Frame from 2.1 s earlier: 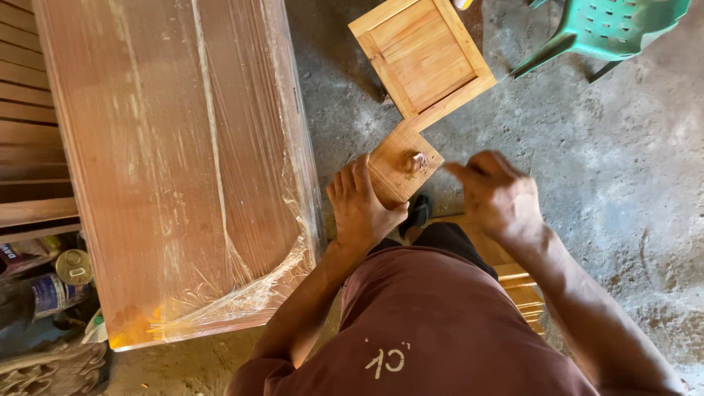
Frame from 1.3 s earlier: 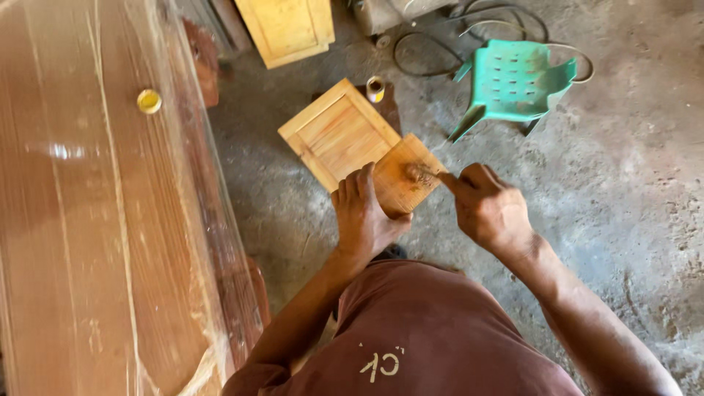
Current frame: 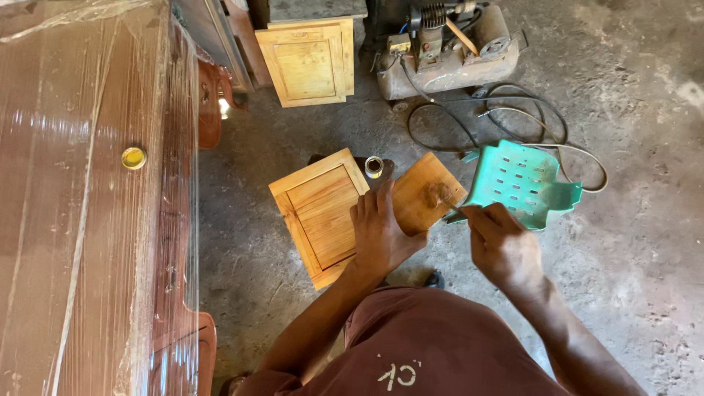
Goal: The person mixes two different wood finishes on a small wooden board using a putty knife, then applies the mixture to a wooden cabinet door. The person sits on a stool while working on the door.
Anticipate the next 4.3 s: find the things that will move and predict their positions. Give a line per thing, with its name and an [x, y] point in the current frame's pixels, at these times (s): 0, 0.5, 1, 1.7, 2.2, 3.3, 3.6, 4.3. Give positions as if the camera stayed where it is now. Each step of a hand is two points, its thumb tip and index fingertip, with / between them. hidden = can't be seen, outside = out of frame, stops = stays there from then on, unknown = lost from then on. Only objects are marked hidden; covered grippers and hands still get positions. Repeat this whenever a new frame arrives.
narrow putty knife: [455, 208] [453, 190] [464, 187] [454, 207] [456, 202] [463, 207] [461, 209] [450, 216]
right hand: [479, 215]/[467, 202] [476, 206]/[463, 193] [484, 206]/[459, 192] [485, 215]/[467, 203] [471, 219]/[463, 209] [466, 217]/[451, 209] [474, 219]/[448, 206] [480, 219]/[462, 212]

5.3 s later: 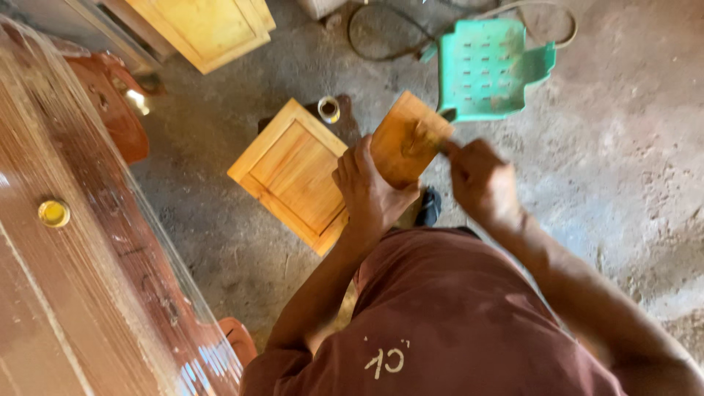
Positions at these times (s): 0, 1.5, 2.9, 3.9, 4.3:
small wooden mixing board: [408, 140] [478, 127] [361, 160] [328, 163] [328, 163]
narrow putty knife: [443, 144] [519, 116] [361, 129] [334, 126] [319, 119]
green plastic chair: [488, 70] [488, 70] [488, 70] [450, 104] [458, 107]
left hand: [413, 177]/[368, 132] [496, 156]/[448, 138] [390, 161]/[351, 186] [437, 103]/[431, 107] [433, 104]/[448, 114]
right hand: [456, 155]/[446, 145] [550, 108]/[527, 109] [377, 102]/[362, 122] [344, 116]/[335, 124] [322, 105]/[314, 113]

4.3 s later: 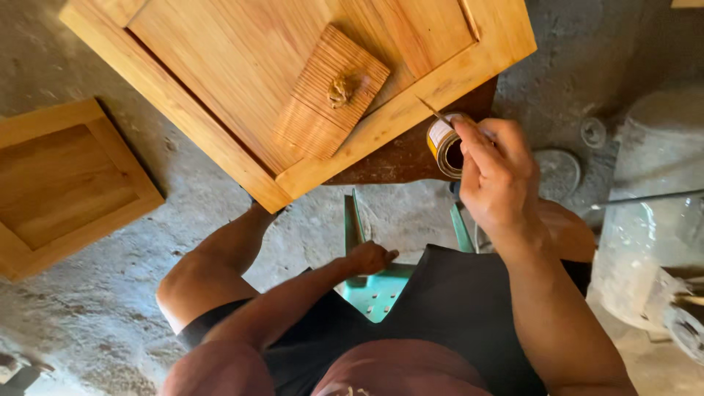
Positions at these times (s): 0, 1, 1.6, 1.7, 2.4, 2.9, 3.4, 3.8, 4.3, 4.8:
small wooden mixing board: [332, 92] [332, 92] [328, 82] [335, 81] [383, 144] [376, 159] [366, 151] [366, 154] [372, 171] [377, 165]
narrow putty knife: [442, 118] outside [564, 38] [573, 41] [394, 199] [400, 205] [442, 201] [430, 177] [437, 236] [430, 225]
small open tin can with yellow label: [451, 146] [675, 136] [538, 57] [543, 58] hidden hidden [523, 101] stops
green plastic chair: [383, 288] [368, 237] stops
left hand: [398, 252]/[379, 261] [358, 248]/[331, 214] [336, 131]/[278, 82] [340, 131]/[280, 85] [390, 201]/[324, 136] [381, 212]/[316, 151] [374, 204]/[302, 148] [373, 211]/[305, 150] [371, 207]/[292, 172] [376, 205]/[298, 165]
right hand: [472, 137]/[461, 113] [619, 162]/outside [526, 64]/[566, 58] [536, 61]/[575, 58] [419, 216]/[408, 221] [418, 220]/[403, 226] [447, 217]/[446, 212] [444, 194]/[450, 192] [459, 255]/[457, 251] [458, 245]/[446, 242]

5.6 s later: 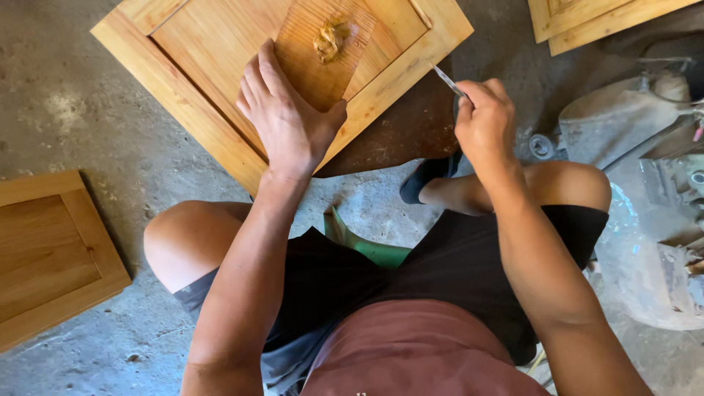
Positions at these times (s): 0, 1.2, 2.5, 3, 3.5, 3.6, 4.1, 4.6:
small wooden mixing board: [323, 49] [303, 65] [308, 70] [309, 70] [309, 66] [309, 69] stops
narrow putty knife: [451, 84] [406, 90] [430, 79] [416, 90] [425, 79] [436, 76] [446, 66] [440, 78]
left hand: [337, 107]/[263, 44] [329, 106]/[261, 70] stops
right hand: [463, 98]/[460, 83] [420, 115]/[411, 94] [436, 102]/[422, 87] [435, 101]/[426, 90] [445, 98]/[438, 86] [452, 93]/[441, 80] [461, 87]/[452, 69] [462, 96]/[452, 82]

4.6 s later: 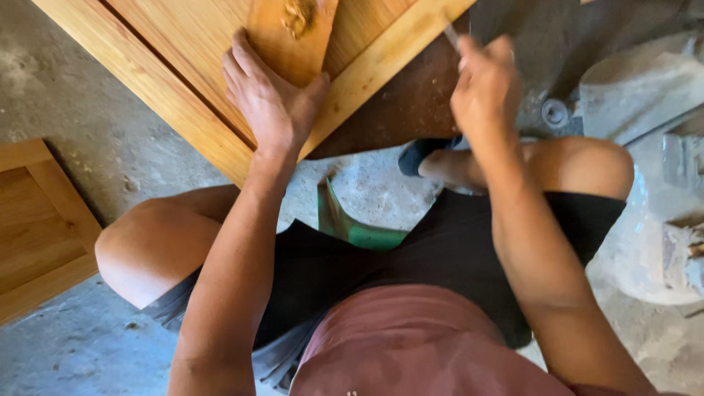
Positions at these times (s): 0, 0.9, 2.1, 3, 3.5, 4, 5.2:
small wooden mixing board: [290, 30] [217, 24] [174, 65] [188, 66] [194, 68] [201, 70] [212, 72]
narrow putty knife: [453, 36] [388, 72] [312, 134] [288, 147] [283, 146] [287, 117] [279, 137]
left hand: [320, 77]/[239, 29] [265, 63]/[167, 34] [212, 82]/[116, 56] [212, 82]/[151, 70] unknown
right hand: [477, 60]/[467, 42] [402, 93]/[388, 73] [341, 132]/[318, 126] [321, 148]/[288, 144] [317, 150]/[283, 146] [307, 104]/[289, 114] [308, 130]/[282, 132]

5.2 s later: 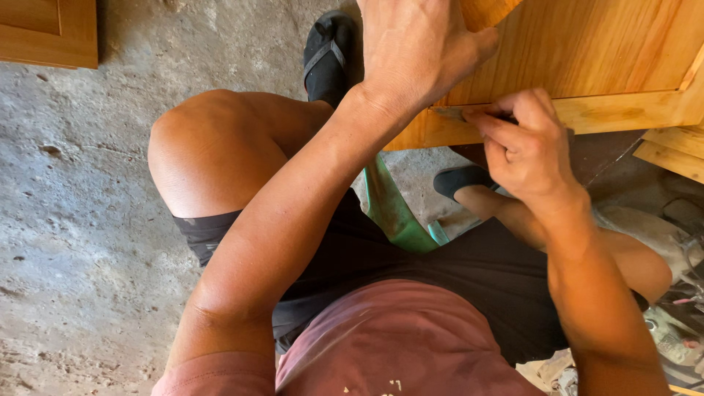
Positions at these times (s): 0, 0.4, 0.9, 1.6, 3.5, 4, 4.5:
narrow putty knife: [456, 112] [454, 122] [467, 130] [462, 107] [449, 132] [474, 130] [502, 120]
right hand: [490, 129]/[469, 113] [482, 140]/[465, 123] [486, 138]/[471, 126] [498, 115]/[472, 107] [473, 155]/[463, 133] [471, 157]/[464, 137] [519, 148]/[518, 127]

